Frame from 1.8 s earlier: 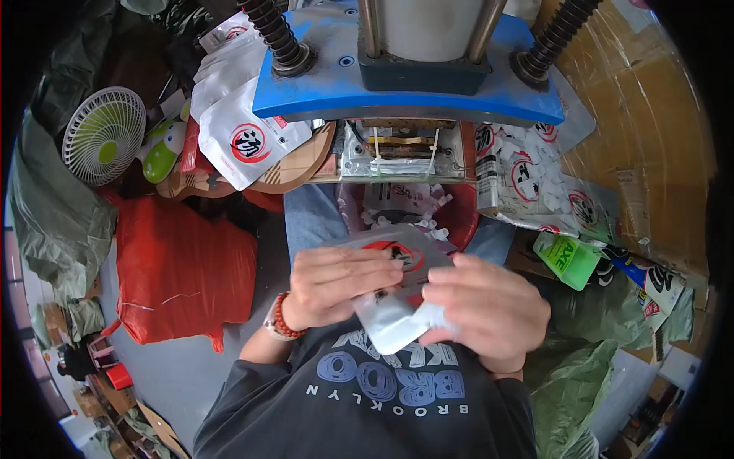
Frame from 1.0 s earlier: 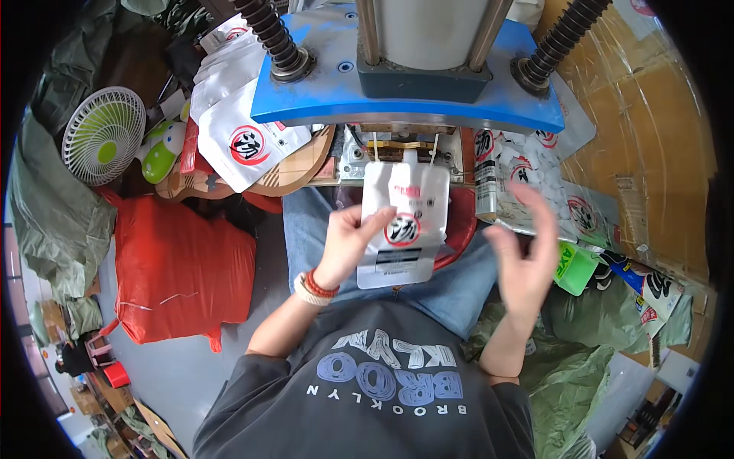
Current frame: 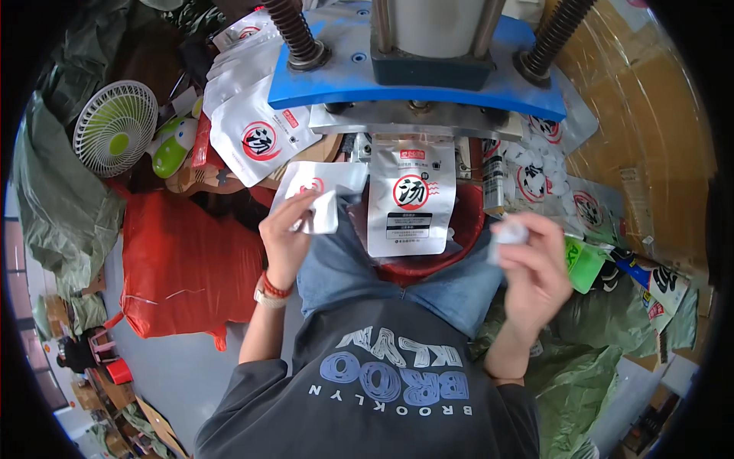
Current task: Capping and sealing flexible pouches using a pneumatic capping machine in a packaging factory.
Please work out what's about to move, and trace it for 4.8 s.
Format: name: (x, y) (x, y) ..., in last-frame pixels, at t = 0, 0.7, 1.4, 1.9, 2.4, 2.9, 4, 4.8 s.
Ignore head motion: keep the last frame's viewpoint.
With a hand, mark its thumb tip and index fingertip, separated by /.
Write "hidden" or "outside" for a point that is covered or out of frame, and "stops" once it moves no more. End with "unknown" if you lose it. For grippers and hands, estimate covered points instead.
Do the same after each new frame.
silver printed pouch: (314, 194) (381, 256) (413, 190) (414, 192) (414, 192) hidden hidden hidden
silver printed pouch: (262, 138) (262, 138) (262, 138) (293, 168) (379, 249) (413, 194) (426, 214) hidden
silver printed pouch: hidden hidden hidden (262, 135) (262, 135) (262, 135) (373, 252) (413, 194)
white plastic spout cap: (506, 238) (436, 302) hidden hidden hidden hidden hidden hidden
white plastic spout cap: hidden hidden hidden (528, 233) (419, 276) hidden hidden hidden
left hand: (306, 214)/(317, 193) (381, 275)/(395, 249) (407, 168)/(413, 165) (295, 198)/(291, 175) (360, 262)/(373, 246) (397, 169)/(406, 177) (360, 269)/(372, 253) (381, 174)/(379, 168)
right hand: (491, 260)/(501, 241) (421, 308)/(441, 300) (506, 198)/(513, 191) (508, 244)/(533, 226) (412, 303)/(423, 272) (515, 183)/(521, 177) (414, 311)/(412, 303) (517, 195)/(522, 178)

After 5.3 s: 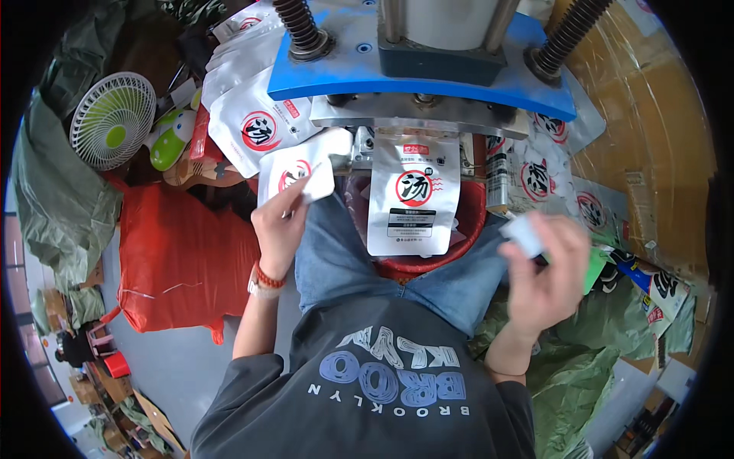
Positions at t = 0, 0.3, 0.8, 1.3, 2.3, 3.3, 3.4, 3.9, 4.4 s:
silver printed pouch: (300, 174) (345, 209) (409, 217) (412, 191) (412, 191) hidden hidden hidden hidden
silver printed pouch: (262, 129) (262, 129) (262, 129) (262, 129) (417, 210) (412, 190) (412, 190) hidden hidden
silver printed pouch: hidden hidden hidden hidden (262, 130) (294, 173) (314, 187) (413, 228) (411, 190)
white plastic spout cap: (522, 235) (405, 241) (418, 154) hidden hidden hidden hidden hidden hidden
white plastic spout cap: hidden hidden hidden hidden hidden (521, 221) (449, 236) (431, 179) hidden
left hand: (302, 199)/(304, 177) (327, 243)/(346, 227) (388, 200)/(393, 206) (338, 136)/(310, 113) (393, 216)/(393, 214) (296, 197)/(307, 173) (305, 213)/(324, 186) (406, 215)/(410, 214) (369, 154)/(364, 141)
right hand: (501, 241)/(532, 215) (406, 256)/(414, 227) (475, 196)/(494, 159) (536, 185)/(534, 176) (424, 234)/(446, 181) (496, 230)/(521, 205) (447, 234)/(454, 214) (442, 218)/(463, 174) (498, 188)/(509, 178)

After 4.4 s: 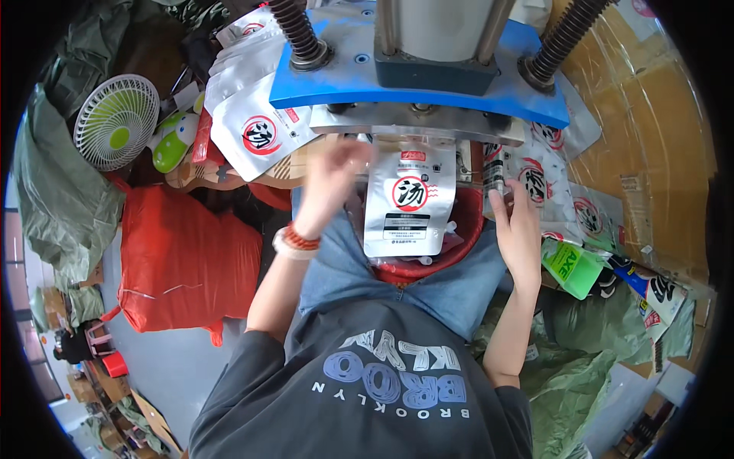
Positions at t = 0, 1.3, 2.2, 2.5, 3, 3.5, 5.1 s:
silver printed pouch: (263, 133) (416, 227) (389, 185) (389, 185) (389, 185) (389, 185) hidden
silver printed pouch: hidden (262, 133) (269, 139) (282, 153) (316, 190) (380, 257) (408, 202)
silver printed pouch: hidden hidden hidden hidden hidden (265, 130) (370, 257)
left hand: (369, 159)/(364, 146) (394, 231)/(397, 230) (302, 112)/(295, 88) (311, 170)/(294, 140) (288, 173)/(278, 164) (357, 271)/(380, 256) (347, 264)/(363, 253)
right hand: (496, 193)/(507, 183) (427, 237)/(445, 185) (501, 156)/(511, 144) (492, 164)/(496, 151) (502, 175)/(509, 161) (416, 291)/(409, 273) (415, 305)/(410, 282)

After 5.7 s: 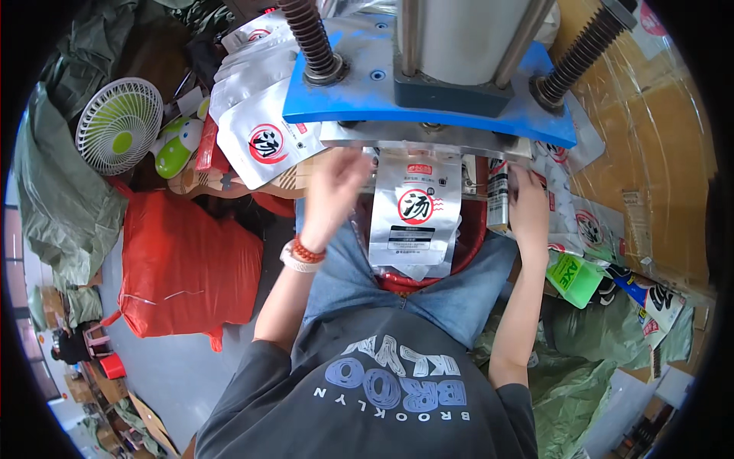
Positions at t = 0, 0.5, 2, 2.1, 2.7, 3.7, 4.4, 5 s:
silver printed pouch: (270, 141) (308, 199) (414, 213) (414, 213) (414, 213) hidden hidden hidden
silver printed pouch: hidden (265, 142) (321, 205) (330, 209) (425, 229) (417, 209) (417, 209) hidden
silver printed pouch: hidden hidden (267, 143) (267, 143) (267, 143) (297, 179) (415, 264) (421, 237)
white plastic spout cap: hidden hidden (470, 257) (441, 251) (449, 200) hidden hidden hidden
white plastic spout cap: hidden hidden hidden hidden hidden (518, 231) (448, 261) (441, 209)
left hand: (369, 169)/(354, 153) (303, 229)/(313, 199) (319, 223)/(329, 203) (326, 230)/(339, 212) (422, 231)/(426, 227) (308, 199)/(311, 175) (394, 275)/(410, 261) (411, 250)/(416, 247)
right hand: (513, 191)/(514, 169) (472, 257)/(482, 238) (459, 265)/(481, 247) (436, 266)/(452, 252) (443, 212)/(460, 191) (515, 242)/(531, 221) (451, 284)/(458, 269) (445, 260)/(466, 220)

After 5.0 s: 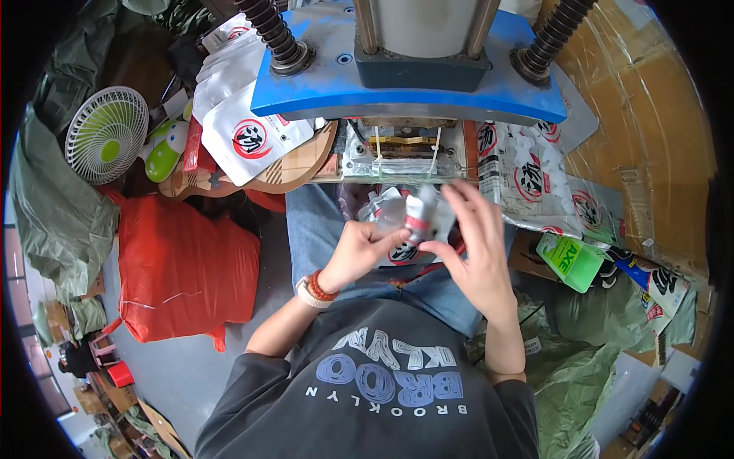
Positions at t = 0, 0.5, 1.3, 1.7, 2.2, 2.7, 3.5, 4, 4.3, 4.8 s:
silver printed pouch: (406, 225) (402, 196) (402, 196) hidden hidden hidden hidden hidden hidden hidden
silver printed pouch: (251, 137) (251, 137) (363, 279) (399, 220) (403, 195) (403, 195) hidden hidden hidden hidden
silver printed pouch: hidden hidden (245, 145) (245, 145) (245, 145) (342, 217) (400, 195) (394, 189) stops
white plastic spout cap: hidden hidden (394, 304) (403, 148) hidden hidden hidden hidden hidden hidden
white plastic spout cap: hidden hidden hidden hidden hidden (423, 228) (399, 129) hidden hidden hidden
left hand: (399, 239)/(404, 235) (370, 160)/(362, 151) (363, 311)/(378, 300) (388, 193)/(394, 199) (319, 168)/(282, 128) (316, 236)/(326, 215) (384, 175)/(391, 183) (330, 207)/(329, 212) (338, 256)/(331, 255) (387, 275)/(384, 269)
right hand: (433, 248)/(451, 205) (508, 172)/(505, 153) (398, 359)/(417, 342) (499, 212)/(532, 166) (508, 215)/(506, 202) (423, 250)/(436, 244) (489, 263)/(493, 248) (391, 234)/(388, 216) (406, 256)/(407, 243) (456, 110)/(458, 101)

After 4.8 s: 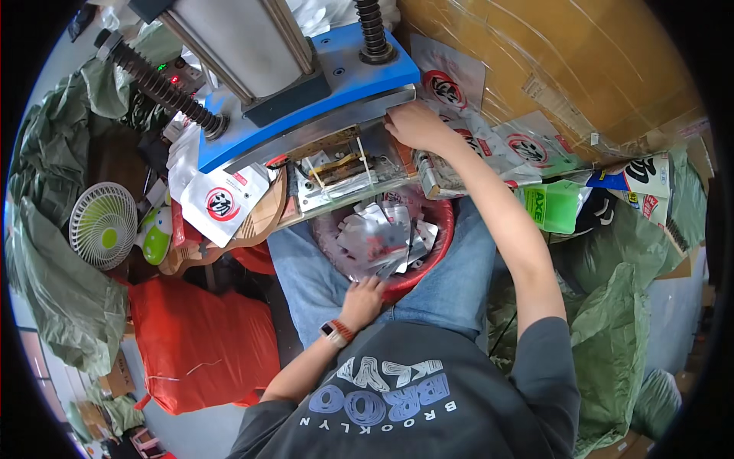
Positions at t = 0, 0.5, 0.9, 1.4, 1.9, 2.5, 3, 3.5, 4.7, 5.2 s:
flat wooden stick: hidden hidden hidden hidden (444, 195) (371, 183) (384, 186) (452, 153) (375, 149) (374, 148)
left hand: (383, 296)/(379, 291) (376, 294)/(373, 296) (374, 303)/(374, 292) (353, 290)/(353, 286) (355, 287)/(353, 285) (354, 289)/(352, 286) (353, 290)/(351, 287) (353, 288)/(352, 285) stops
right hand: (386, 124)/(386, 115) (444, 126)/(434, 111) (371, 125)/(369, 119) (379, 132)/(379, 121) (477, 229)/(475, 237) (405, 208)/(399, 216) (414, 209)/(408, 219) (492, 169)/(489, 178) (416, 132)/(426, 147) (407, 133)/(423, 151)

